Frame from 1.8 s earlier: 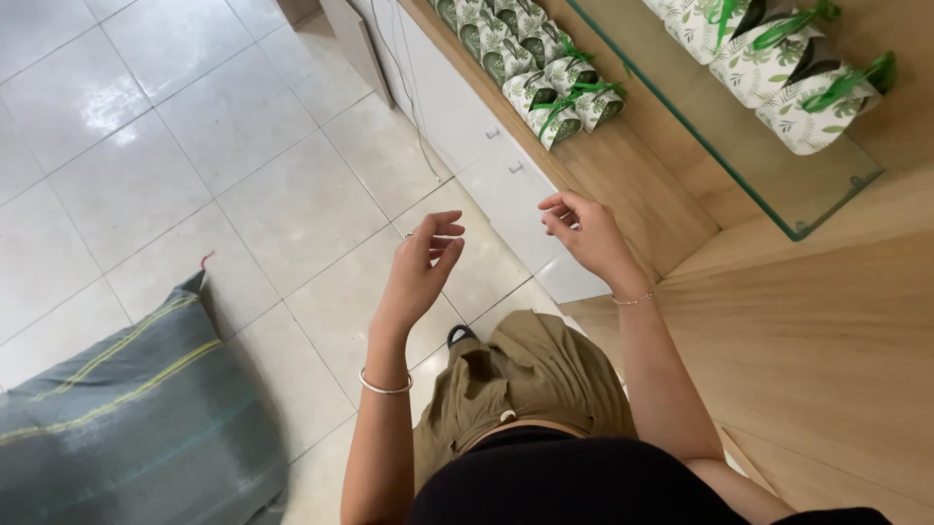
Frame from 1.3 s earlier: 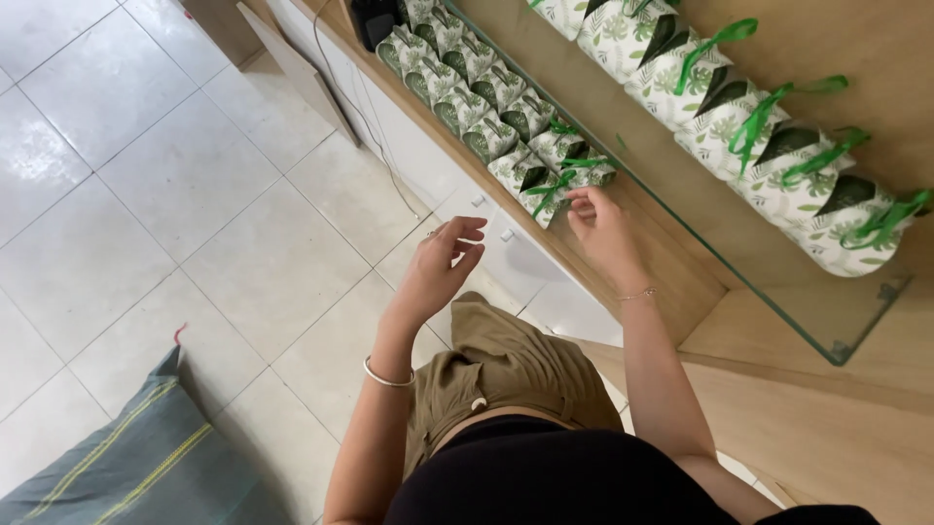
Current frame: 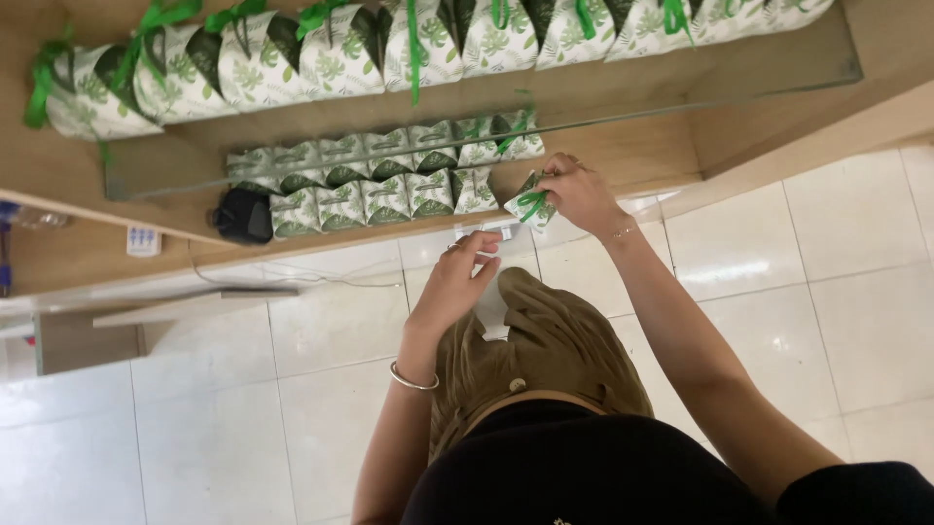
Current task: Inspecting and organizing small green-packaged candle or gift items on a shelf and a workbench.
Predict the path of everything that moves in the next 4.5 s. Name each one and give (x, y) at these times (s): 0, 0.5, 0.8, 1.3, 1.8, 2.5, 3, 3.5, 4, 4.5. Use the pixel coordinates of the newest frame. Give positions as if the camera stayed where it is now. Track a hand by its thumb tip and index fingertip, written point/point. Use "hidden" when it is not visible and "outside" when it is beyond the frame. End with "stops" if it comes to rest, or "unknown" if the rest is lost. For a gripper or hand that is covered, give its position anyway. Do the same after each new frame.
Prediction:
green leaf-print gift box with ribbon: (531, 206) (640, 282) (746, 341) outside outside outside outside outside outside outside
left hand: (497, 260)/(497, 240) (623, 326)/(637, 229) (720, 363)/(751, 293) outside/(930, 378) outside outside outside outside outside outside
right hand: (547, 198)/(540, 192) (658, 289)/(664, 274) (777, 345)/(786, 329) outside outside outside outside outside outside outside

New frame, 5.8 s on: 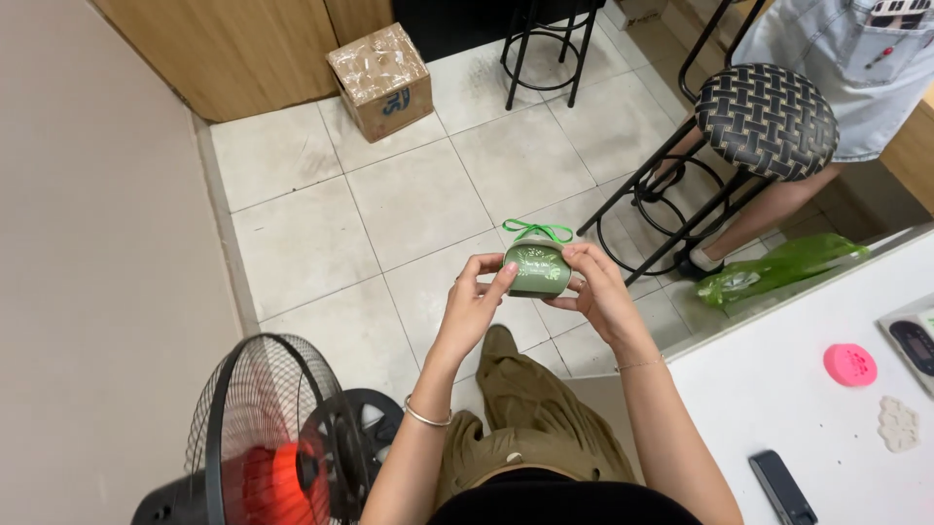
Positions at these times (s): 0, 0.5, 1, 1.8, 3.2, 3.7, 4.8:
green leaf-print gift box with ribbon: (536, 267) (546, 65) outside outside outside outside outside
left hand: (512, 267)/(503, 259) (528, 76)/(508, 77) outside/(533, 8) outside outside outside outside
right hand: (572, 252)/(564, 255) (576, 69)/(562, 77) outside/(576, 6) outside outside outside outside

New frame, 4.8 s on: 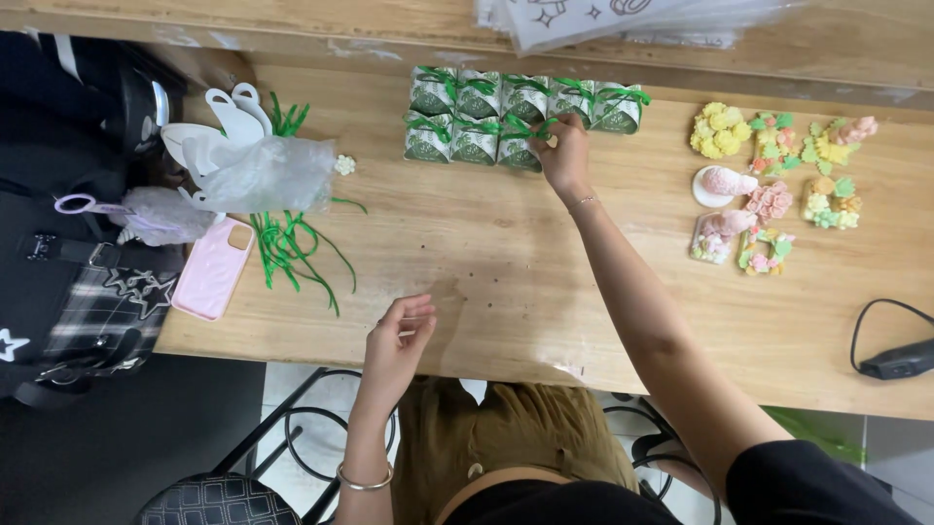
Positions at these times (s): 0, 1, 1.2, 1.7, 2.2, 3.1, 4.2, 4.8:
green leaf-print gift box with ribbon: (521, 144) (523, 152) (522, 152) (523, 139) (500, 143) (500, 143) hidden hidden
left hand: (431, 318)/(428, 299) (456, 319)/(452, 299) (462, 329)/(458, 308) (449, 340)/(444, 319) (440, 342)/(432, 324) outside outside outside
right hand: (531, 142)/(536, 130) (533, 178)/(539, 136) (530, 178)/(534, 143) (514, 187)/(507, 149) (491, 222)/(480, 213) outside outside outside

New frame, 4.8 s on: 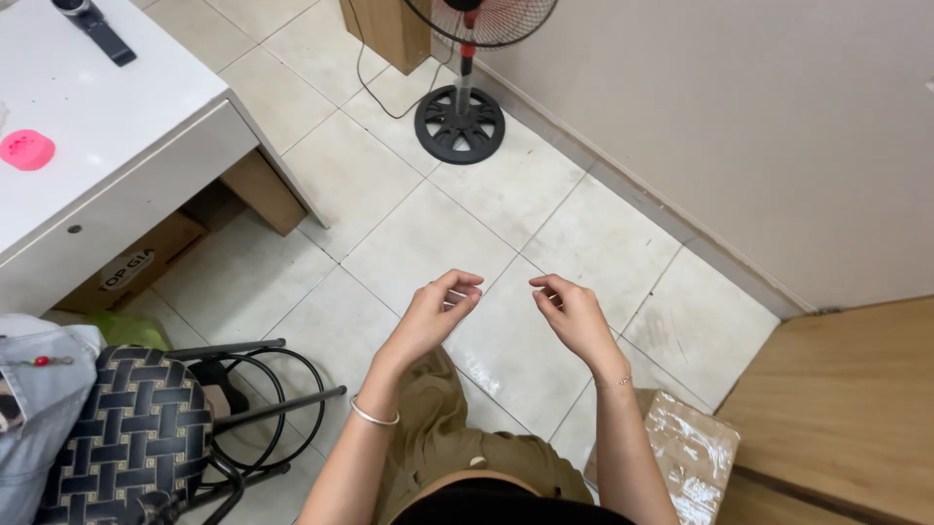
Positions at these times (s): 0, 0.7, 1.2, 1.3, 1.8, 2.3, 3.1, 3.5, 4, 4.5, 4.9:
left hand: (476, 294)/(479, 282) (333, 99)/(334, 89) outside outside outside outside outside outside outside outside outside
right hand: (536, 292)/(533, 283) (385, 81)/(382, 78) outside outside outside outside outside outside outside outside outside

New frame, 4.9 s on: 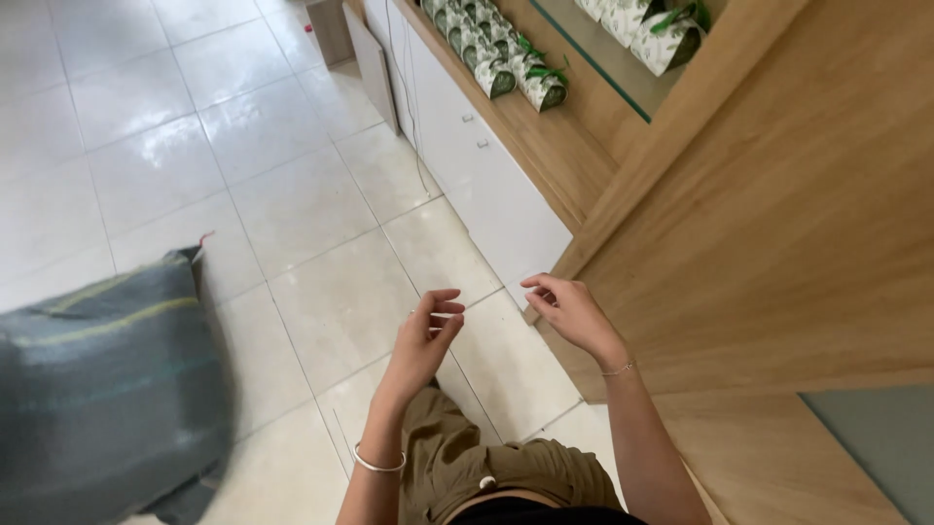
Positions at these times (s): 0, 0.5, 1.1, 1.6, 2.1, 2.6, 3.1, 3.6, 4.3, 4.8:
green leaf-print gift box with ribbon: (543, 88) (543, 88) (543, 88) (543, 88) (547, 97) (518, 60) (481, 86) (458, 248) (538, 496) outside
left hand: (459, 316)/(457, 294) (427, 161)/(434, 152) (437, 49)/(443, 44) (460, 46)/(468, 42) (441, 18)/(451, 18) (481, 16)/(494, 18) (484, 70)/(502, 77) (470, 242)/(474, 247) (550, 500)/(556, 501) outside
right hand: (527, 294)/(524, 286) (497, 179)/(499, 176) (534, 90)/(533, 91) (548, 90)/(553, 95) (555, 97)/(561, 102) (523, 69)/(529, 65) (487, 105)/(498, 105) (461, 259)/(467, 262) (524, 513)/(534, 520) outside

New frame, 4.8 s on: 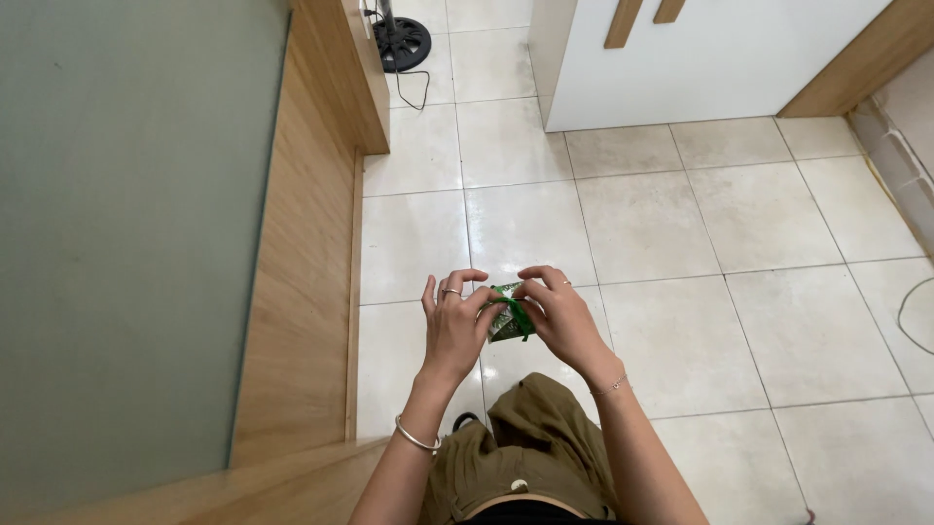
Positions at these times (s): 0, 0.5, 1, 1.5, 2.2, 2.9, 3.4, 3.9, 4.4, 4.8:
green leaf-print gift box with ribbon: (509, 314) (516, 131) (514, 34) outside outside outside outside outside outside outside
left hand: (500, 305)/(496, 303) (508, 122)/(503, 123) (519, 40)/(486, 26) outside outside outside outside outside outside outside
right hand: (523, 303)/(518, 296) (525, 114)/(523, 112) (527, 13)/(522, 6) outside outside outside outside outside outside outside

